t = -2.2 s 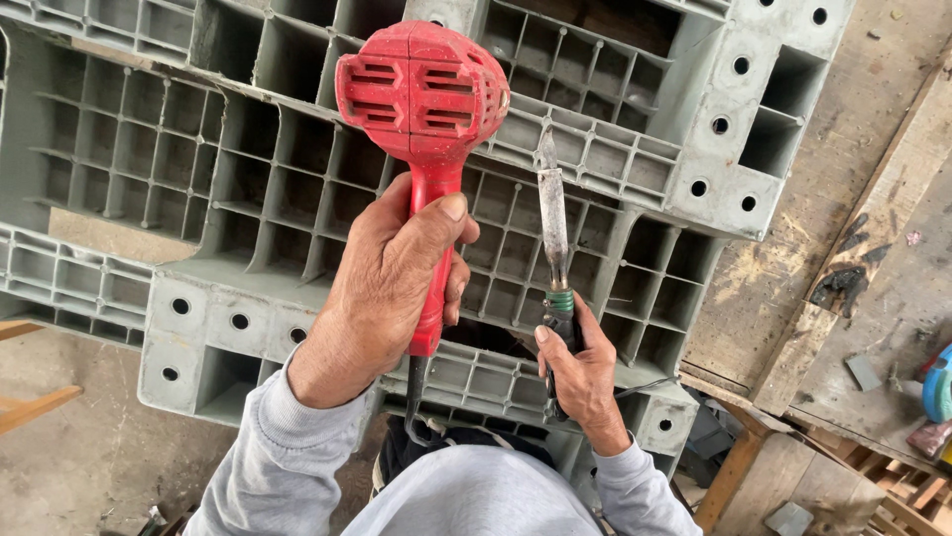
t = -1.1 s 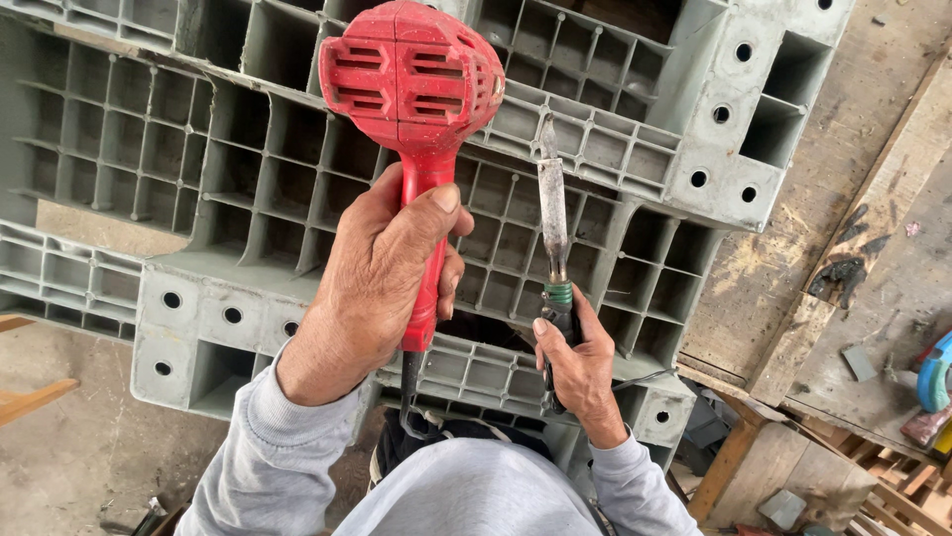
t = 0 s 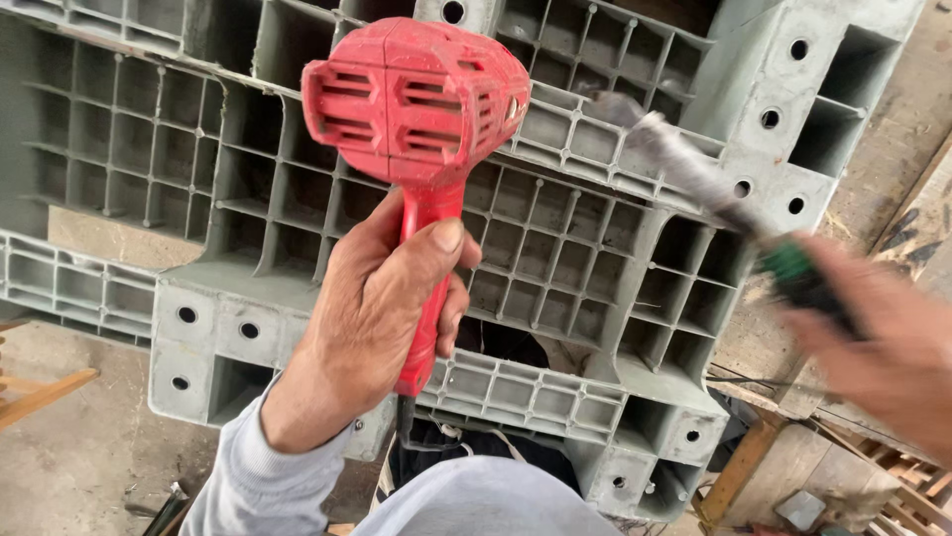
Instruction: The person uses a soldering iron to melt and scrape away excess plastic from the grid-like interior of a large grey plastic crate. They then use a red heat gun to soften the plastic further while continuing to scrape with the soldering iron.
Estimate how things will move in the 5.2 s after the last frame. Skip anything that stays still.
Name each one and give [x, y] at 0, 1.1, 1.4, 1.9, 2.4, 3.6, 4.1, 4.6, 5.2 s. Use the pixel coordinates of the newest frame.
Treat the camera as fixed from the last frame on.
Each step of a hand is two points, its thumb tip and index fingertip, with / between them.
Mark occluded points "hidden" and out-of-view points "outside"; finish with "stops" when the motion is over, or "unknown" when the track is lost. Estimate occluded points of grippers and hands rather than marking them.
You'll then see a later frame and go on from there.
soldering iron with green and black handle: [751, 228] [633, 213] [631, 200] [638, 188] [660, 164] [640, 203] [629, 187] [642, 185] [696, 140]
left hand: [446, 227]/[462, 226] [441, 231]/[462, 257] [443, 233]/[464, 258] [443, 237]/[464, 262] stops
right hand: [754, 327]/[772, 254] [658, 281]/[655, 208] [653, 269]/[653, 188] [653, 263]/[662, 177] [704, 236]/[698, 162] [668, 267]/[665, 193] [656, 249]/[653, 186] [657, 256]/[667, 174] [762, 210]/[738, 149]

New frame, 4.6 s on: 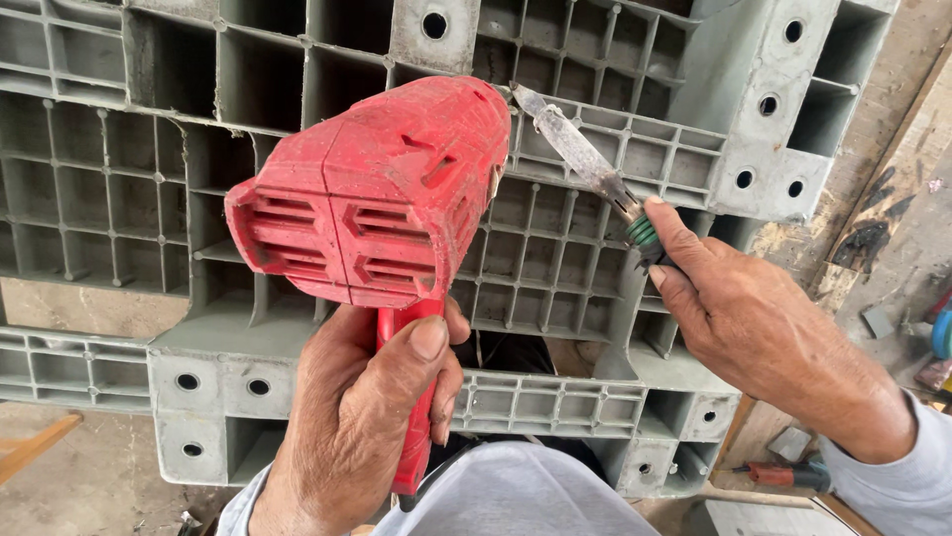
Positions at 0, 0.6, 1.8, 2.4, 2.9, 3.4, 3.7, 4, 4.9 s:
soldering iron with green and black handle: [628, 205] [676, 144] [684, 74] [682, 102] [694, 118] [650, 181] [625, 193] [625, 199] [616, 217]
right hand: [651, 280]/[652, 191] [751, 215]/[721, 151] [781, 108]/[719, 83] [784, 138]/[714, 95] [778, 164]/[723, 108] [713, 248]/[672, 175] [672, 269]/[653, 187] [666, 279]/[657, 192] [654, 302]/[638, 220]

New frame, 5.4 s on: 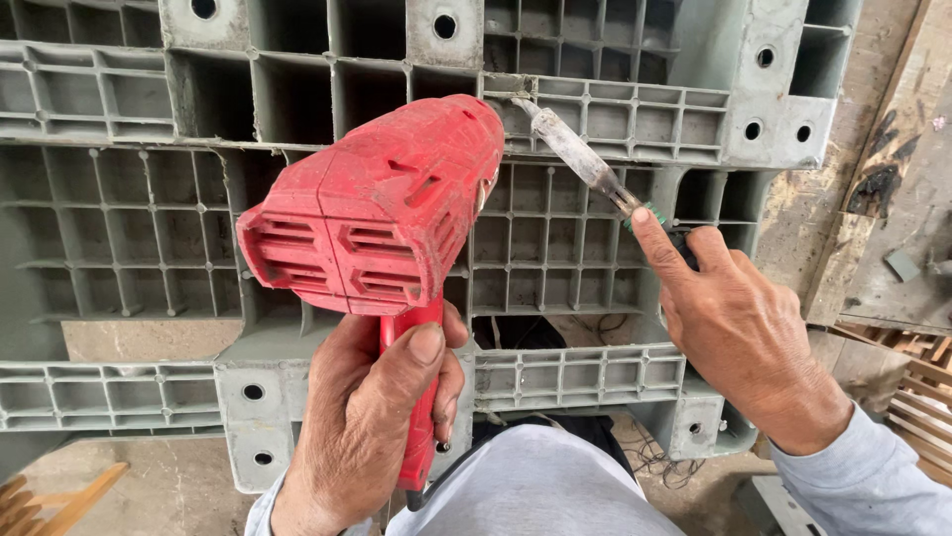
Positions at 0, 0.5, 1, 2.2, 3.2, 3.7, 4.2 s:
soldering iron with green and black handle: [628, 204] [630, 203] [639, 204] [586, 231] [640, 210] [653, 185] [655, 171]
right hand: [676, 290]/[642, 211] [676, 277]/[641, 214] [682, 282]/[645, 213] [611, 295]/[612, 237] [676, 276]/[670, 209] [706, 255]/[685, 171] [768, 250]/[677, 192]

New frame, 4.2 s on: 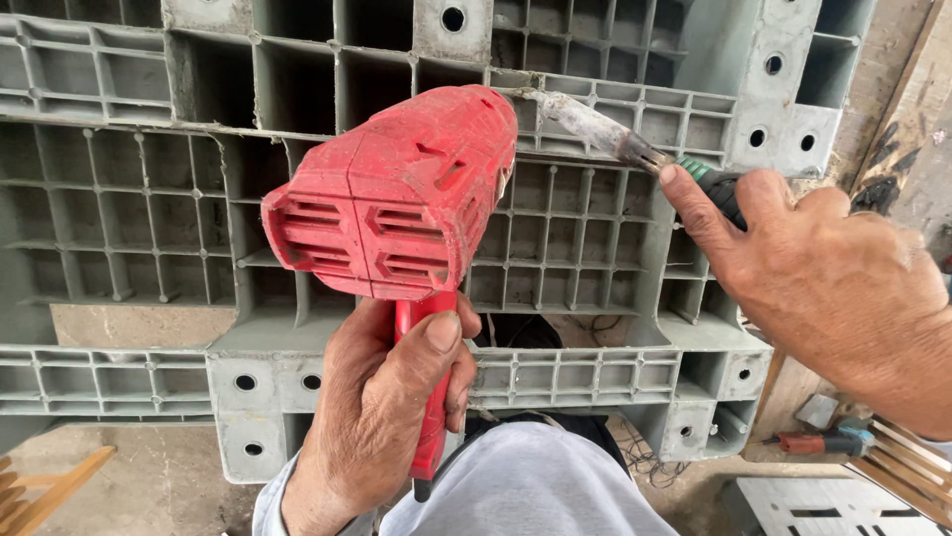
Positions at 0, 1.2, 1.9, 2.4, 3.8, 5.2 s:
red heat gun: [400, 217] [405, 224] [403, 221] [412, 223] [408, 235] [404, 230]
soldering iron with green and black handle: [659, 162] [625, 203] [668, 168] [655, 161] [674, 102] [641, 134]
left hand: [443, 318]/[465, 323] [446, 324]/[469, 327] [447, 323]/[472, 325] [459, 320]/[480, 325] [471, 319]/[493, 322] [465, 316]/[485, 316]
right hand: [770, 241]/[681, 184] [664, 269]/[653, 206] [708, 226]/[693, 159] [712, 213]/[691, 151] [746, 150]/[705, 92] [756, 196]/[670, 146]

